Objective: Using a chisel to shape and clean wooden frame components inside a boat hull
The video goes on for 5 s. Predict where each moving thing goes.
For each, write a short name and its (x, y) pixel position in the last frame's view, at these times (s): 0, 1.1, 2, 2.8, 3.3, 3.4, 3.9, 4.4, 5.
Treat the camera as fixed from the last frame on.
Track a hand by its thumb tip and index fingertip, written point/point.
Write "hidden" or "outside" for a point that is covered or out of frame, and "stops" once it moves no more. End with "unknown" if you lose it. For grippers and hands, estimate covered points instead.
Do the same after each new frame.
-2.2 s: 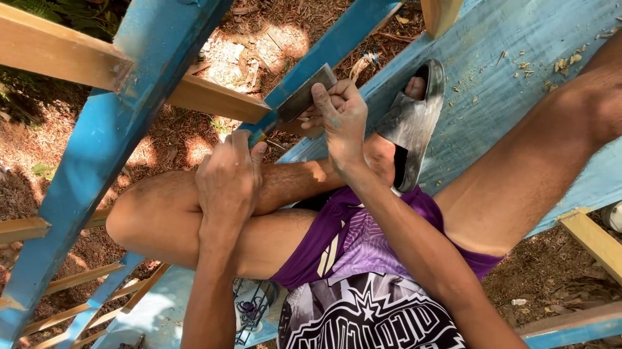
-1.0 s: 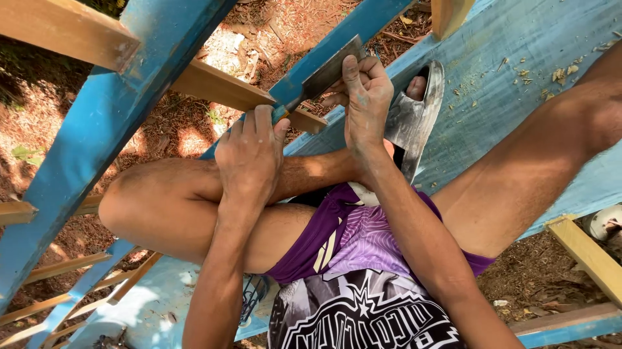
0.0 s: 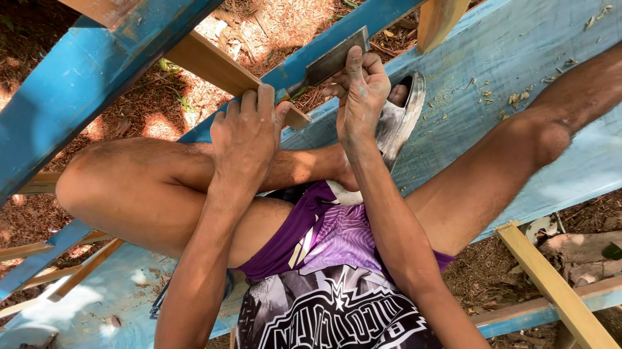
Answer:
wide chisel with orange and teal handle: (309, 77) (319, 91) (329, 91) (333, 91) (334, 91) (332, 94) (335, 87) (337, 82) (340, 79)
left hand: (289, 104)/(264, 101) (299, 120)/(278, 134) (311, 122)/(287, 134) (315, 123)/(296, 127) (318, 122)/(296, 128) (317, 124)/(295, 130) (318, 122)/(294, 126) (319, 120)/(297, 119) (323, 112)/(300, 113)
right hand: (355, 55)/(349, 65) (361, 57)/(362, 69) (374, 57)/(370, 68) (380, 53)/(372, 65) (381, 51)/(374, 65) (380, 53)/(372, 66) (381, 50)/(375, 62) (386, 45)/(381, 59) (390, 40)/(383, 53)

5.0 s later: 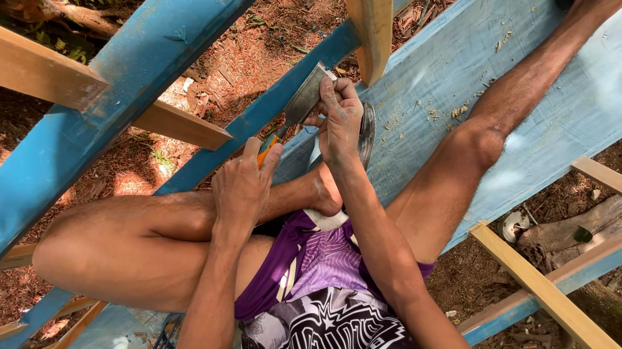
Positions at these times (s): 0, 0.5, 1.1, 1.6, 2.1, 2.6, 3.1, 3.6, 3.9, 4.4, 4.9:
wide chisel with orange and teal handle: (291, 117) (293, 113) (296, 110) (302, 104) (305, 100) (311, 92) (304, 101) (307, 96) (308, 94) (311, 90) (314, 87)
left hand: (280, 148)/(261, 151) (282, 145)/(264, 148) (286, 140)/(266, 148) (289, 138)/(269, 142) (293, 134)/(272, 138) (298, 126)/(275, 129) (292, 131)/(268, 139) (293, 129)/(269, 136) (295, 126)/(270, 133) (297, 122)/(274, 126) (299, 118)/(276, 119)
right hand: (327, 81)/(324, 92) (331, 78)/(327, 88) (335, 75)/(330, 83) (337, 70)/(339, 83) (342, 65)/(343, 78) (350, 61)/(348, 70) (342, 70)/(336, 80) (346, 66)/(344, 77) (348, 64)/(345, 76) (353, 61)/(347, 71) (355, 58)/(348, 67)

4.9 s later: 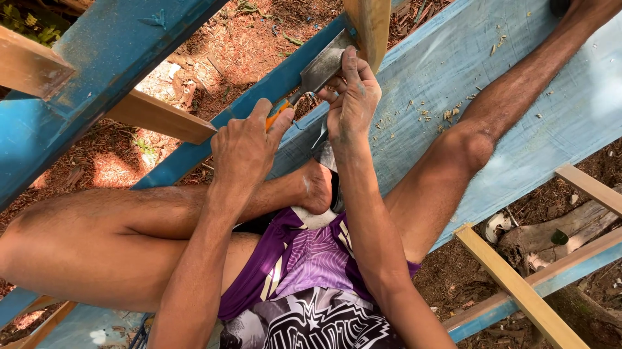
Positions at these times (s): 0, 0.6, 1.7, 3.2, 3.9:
wide chisel with orange and teal handle: (307, 83) (310, 79) (303, 80) (309, 81) (321, 104)
left hand: (290, 116)/(267, 115) (294, 108)/(267, 109) (288, 110)/(262, 123) (295, 109)/(269, 116) (302, 132)/(278, 128)
right hand: (350, 56)/(343, 65) (354, 50)/(346, 61) (335, 68)/(330, 83) (340, 71)/(333, 85) (349, 94)/(344, 105)

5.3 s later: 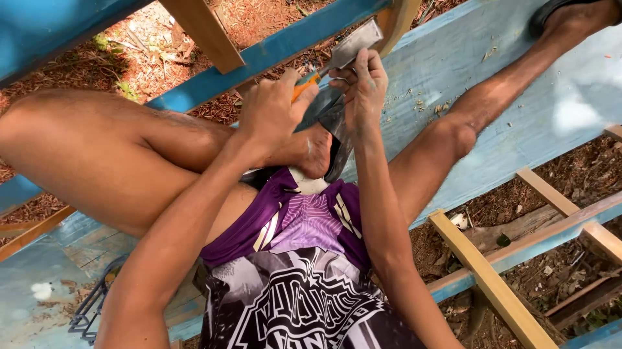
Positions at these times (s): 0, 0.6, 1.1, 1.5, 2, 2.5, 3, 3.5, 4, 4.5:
wide chisel with orange and teal handle: (333, 61) (338, 93) (281, 127) (272, 126) (272, 127) (271, 126) (269, 125) (267, 123) (265, 121) (262, 127)
left hand: (315, 90)/(302, 96) (298, 123)/(302, 117) (255, 85)/(273, 84) (252, 84)/(268, 78) (253, 84)/(267, 78) (252, 84)/(268, 78) (250, 82)/(267, 77) (248, 81)/(267, 77) (246, 79)/(268, 78) (242, 86)/(262, 82)
right hand: (359, 54)/(353, 65) (337, 114)/(318, 116) (294, 145)/(283, 143) (280, 143)/(275, 151) (281, 143)/(278, 153) (280, 141)/(275, 152) (278, 139)/(278, 154) (277, 137)/(279, 153) (275, 136)/(275, 152) (272, 144)/(266, 150)

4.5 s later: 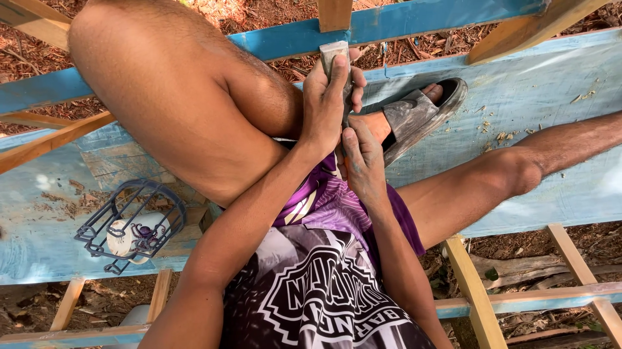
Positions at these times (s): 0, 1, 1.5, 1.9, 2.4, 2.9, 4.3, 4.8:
wide chisel with orange and teal handle: (342, 107) (341, 106) (377, 114) (388, 106) (390, 106) (390, 100) (391, 97) (392, 93)
left hand: (342, 55)/(360, 55) (344, 41)/(363, 55) (367, 58)/(363, 74) (404, 58)/(414, 58) (406, 53)/(419, 43) (405, 48)/(419, 44) (407, 44)/(420, 47) (407, 39)/(420, 47)
right hand: (348, 129)/(334, 131) (344, 125)/(330, 128) (377, 127)/(357, 134) (385, 124)/(377, 131) (392, 123)/(382, 125) (391, 117)/(382, 121) (394, 115)/(383, 120) (393, 110)/(384, 119)

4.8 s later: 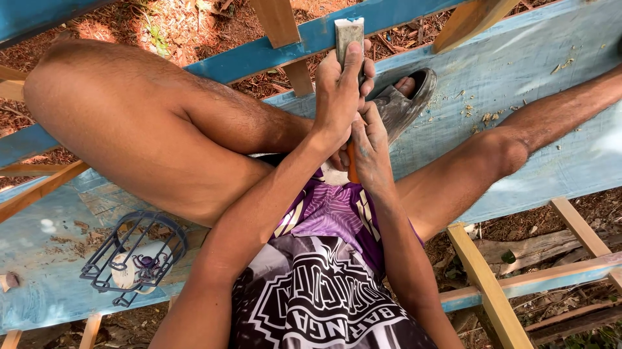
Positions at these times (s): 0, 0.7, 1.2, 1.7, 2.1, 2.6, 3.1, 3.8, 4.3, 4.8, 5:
wide chisel with orange and teal handle: (352, 95) (353, 91) (352, 89) (434, 107) (458, 110) (467, 104) (457, 104) stops
left hand: (355, 42)/(372, 47) (355, 39)/(373, 47) (356, 31)/(374, 50) (389, 33)/outside outside/(387, 13) outside outside outside outside outside outside
right hand: (354, 112)/(349, 121) (354, 108)/(349, 118) (354, 101)/(351, 111) (417, 118)/(417, 127) (440, 128)/(437, 117) (443, 121)/(441, 111) (435, 120)/(441, 111) (438, 123)/(435, 113) stops

